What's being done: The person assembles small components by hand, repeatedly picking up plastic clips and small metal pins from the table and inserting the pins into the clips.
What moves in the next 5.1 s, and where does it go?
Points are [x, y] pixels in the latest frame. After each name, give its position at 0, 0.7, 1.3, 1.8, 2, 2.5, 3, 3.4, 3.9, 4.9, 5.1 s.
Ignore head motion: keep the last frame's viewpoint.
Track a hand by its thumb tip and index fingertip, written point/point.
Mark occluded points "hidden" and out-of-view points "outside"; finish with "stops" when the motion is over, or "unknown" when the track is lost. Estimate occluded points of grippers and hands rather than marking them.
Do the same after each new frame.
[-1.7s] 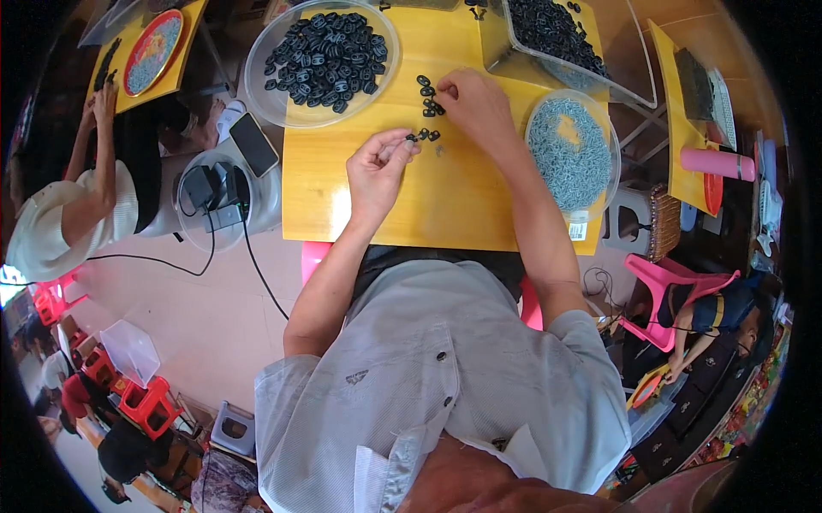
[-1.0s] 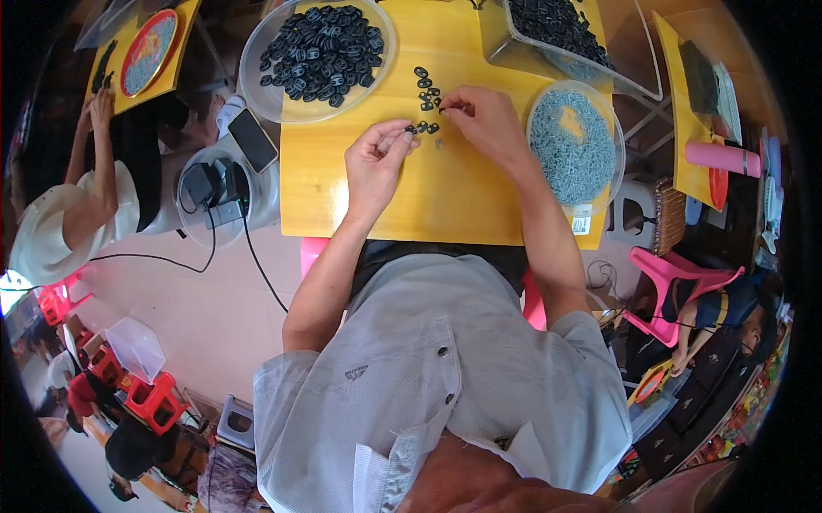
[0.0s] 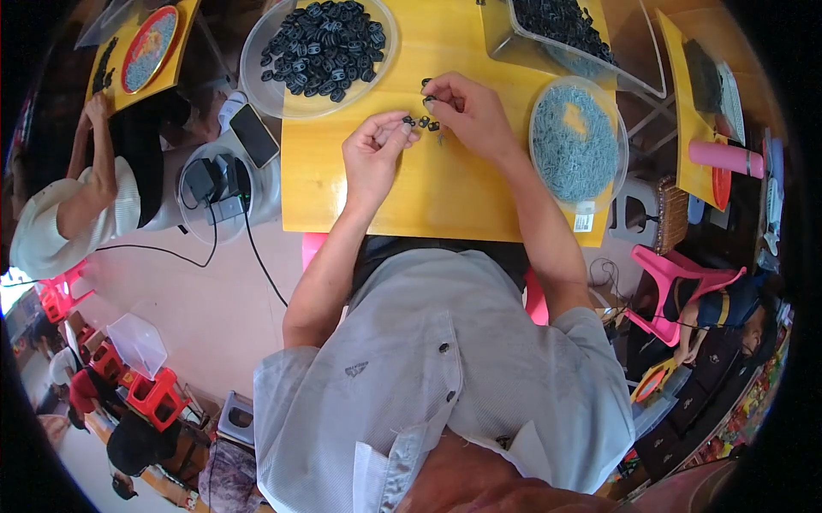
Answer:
oval black plastic clip cover: [429, 99] [430, 114] [428, 115] [425, 123] [427, 121] stops
right hand: [431, 104]/[425, 95] [437, 116]/[428, 107] stops

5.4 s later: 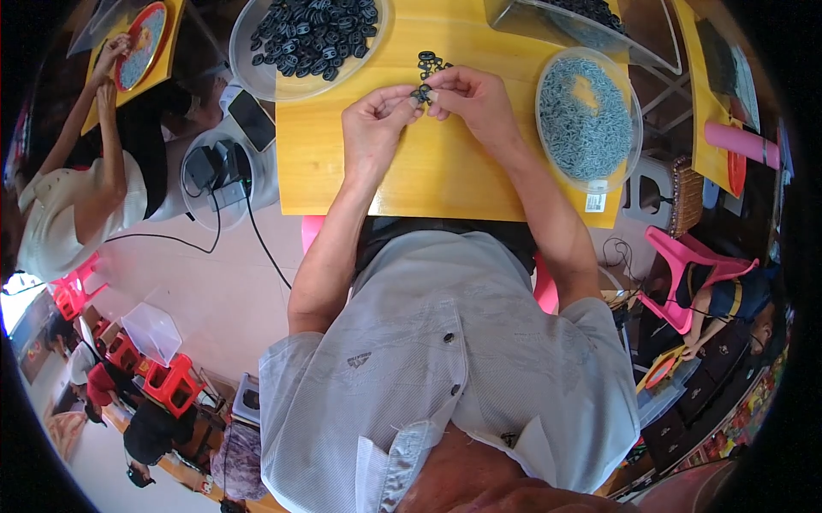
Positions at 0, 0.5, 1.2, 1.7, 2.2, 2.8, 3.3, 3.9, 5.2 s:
small black plastic clip: [417, 94] [417, 93] [429, 117] [431, 125] hidden hidden hidden hidden hidden
oval black plastic clip cover: [425, 91] [423, 92] [430, 114] [432, 124] hidden hidden hidden hidden hidden
small black plastic clip: hidden hidden hidden hidden [422, 97] [422, 97] [422, 97] [418, 98] [429, 116]
left hand: [410, 100]/[413, 91] [412, 99]/[412, 92] [437, 129]/[432, 104] [438, 130]/[432, 116] [433, 115]/[424, 102] [411, 100]/[408, 96] [417, 110]/[414, 95] [427, 105]/[421, 93] [428, 118]/[434, 104]
right hand: [435, 95]/[425, 84] [432, 95]/[424, 88] [437, 106]/[431, 93] [437, 118]/[436, 104] [452, 99]/[447, 85] [461, 101]/[460, 94] [455, 112]/[454, 109] [458, 114]/[460, 110] [460, 108]/[456, 99]

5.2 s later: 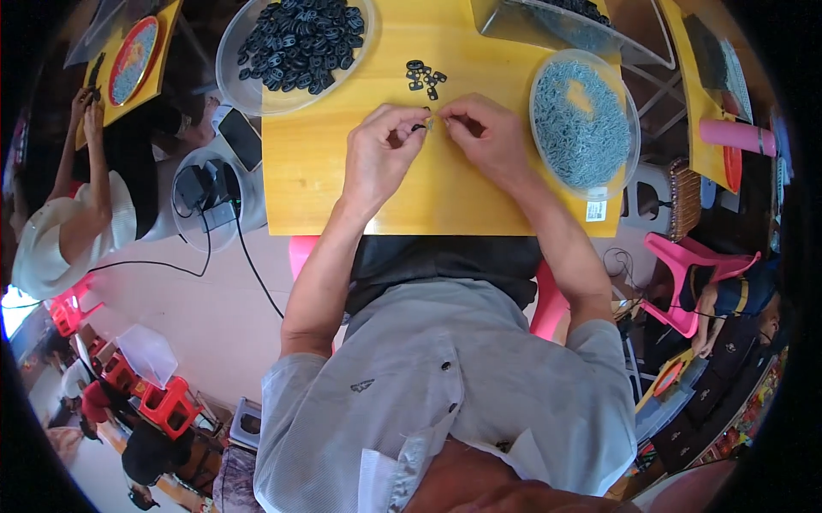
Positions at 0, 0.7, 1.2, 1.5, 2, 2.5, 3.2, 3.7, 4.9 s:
small black plastic clip: [419, 127] [426, 133] [432, 136] [431, 138] [433, 138] [432, 128] [432, 131] [386, 103] [404, 112]
small metal spring pin: [443, 119] [439, 134] [440, 137] [438, 138] [436, 137] [440, 129] [439, 133] hidden hidden
oval black plastic clip cover: [415, 64] [415, 64] [415, 64] [415, 64] [415, 64] [415, 64] [415, 64] [421, 59] [420, 107]
left hand: [418, 131]/[425, 116] [424, 135]/[425, 114] [426, 136]/[428, 121] [426, 138]/[428, 123] [426, 138]/[427, 122] [429, 132]/[428, 118] [430, 135]/[432, 124] [393, 105]/[391, 94] [406, 118]/[402, 106]
right hand: [451, 119]/[447, 109] [444, 137]/[441, 127] [446, 136]/[444, 125] [445, 137]/[443, 130] [442, 136]/[445, 126] [446, 129]/[442, 124] [444, 130]/[441, 125] [429, 59]/[432, 48] [431, 110]/[423, 99]

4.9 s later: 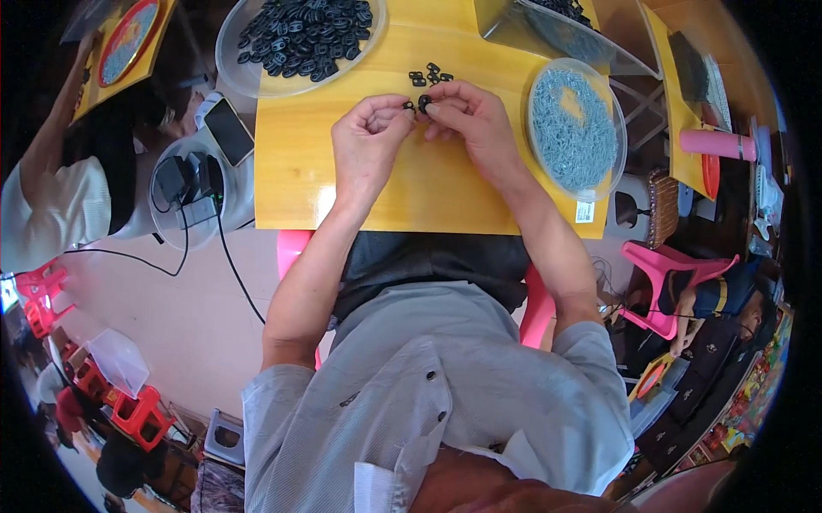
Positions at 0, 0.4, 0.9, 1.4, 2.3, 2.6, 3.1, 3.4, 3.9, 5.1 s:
small black plastic clip: [408, 105] [411, 105] [414, 107] [415, 116] [426, 127] [422, 128] [428, 113] hidden hidden hidden
oval black plastic clip cover: [424, 103] [421, 104] [421, 105] [420, 110] [427, 124] [421, 127] [427, 110] hidden hidden hidden
left hand: [408, 113]/[404, 101] [409, 113]/[407, 104] [409, 112]/[408, 102] [414, 115]/[412, 104] [429, 136]/[427, 110] [423, 138]/[422, 116] [423, 129]/[417, 105] [410, 119]/[406, 107] [408, 121]/[407, 114] [408, 136]/[413, 118]
right hand: [434, 106]/[425, 96] [432, 108]/[427, 104] [431, 106]/[426, 102] [429, 110]/[426, 106] [433, 121]/[425, 123] [430, 121]/[422, 126] [440, 113]/[439, 118] [405, 17]/[401, 13] [493, 78]/[491, 70] outside

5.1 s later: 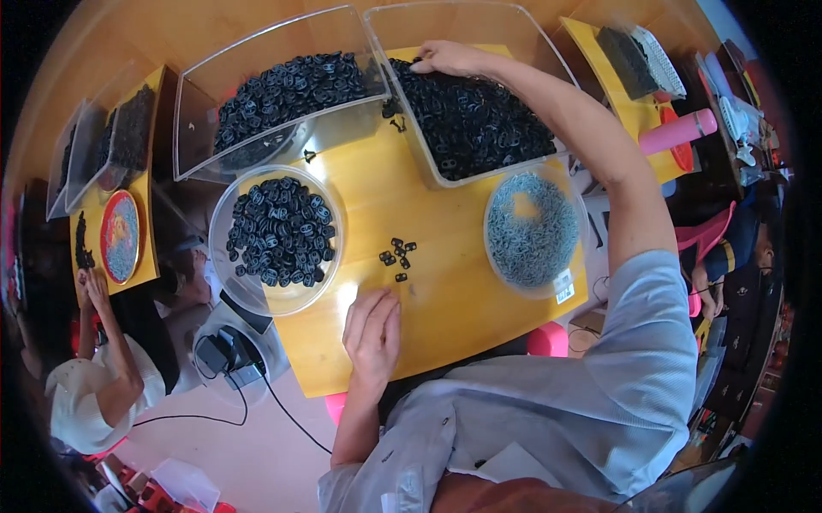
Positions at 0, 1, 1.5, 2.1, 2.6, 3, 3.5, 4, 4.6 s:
handful of black plastic clip covers: hidden hidden [457, 87] [420, 185] [370, 251] [367, 262] [374, 265] stops
left hand: [396, 311]/[395, 300] [479, 213]/[470, 152] [408, 285]/[373, 245] [422, 262]/[389, 222] [450, 298]/[423, 264] [461, 306]/[438, 269] [453, 304]/[441, 272] [428, 296]/[427, 276] [418, 306]/[420, 290]
right hand: [415, 69]/[423, 59] [420, 148]/[417, 127] [450, 104]/[441, 92] [412, 226]/[398, 205] [375, 259]/[359, 251] [372, 270]/[356, 266] [400, 254]/[379, 234] [415, 240]/[394, 221] [546, 223]/[539, 203]

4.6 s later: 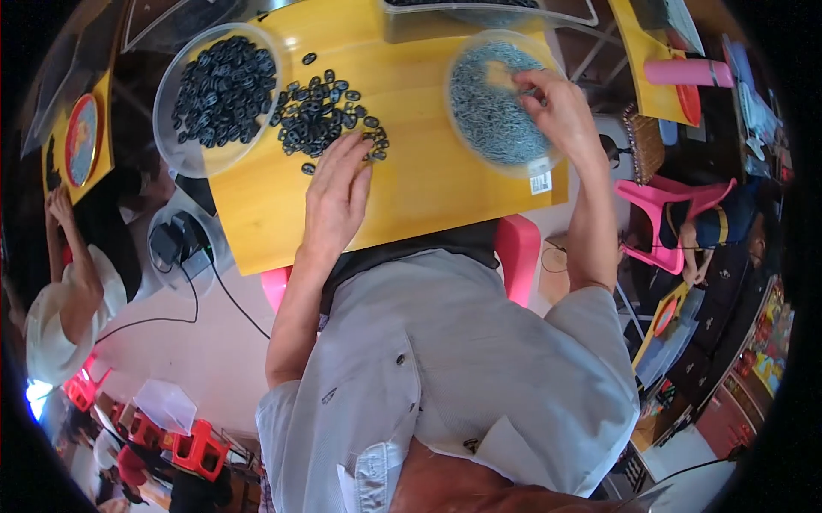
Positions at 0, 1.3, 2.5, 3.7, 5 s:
pinch of metal spring pins: [518, 85] [410, 152] [392, 151] stops
left hand: [366, 166]/[369, 147] [389, 191]/[393, 165] [367, 191]/[382, 168] [388, 182]/[388, 168] [380, 191]/[379, 185]
right hand: [527, 97]/[520, 74] [421, 153]/[415, 146] [428, 160]/[419, 147] [403, 175]/[403, 166] [394, 185]/[396, 179]

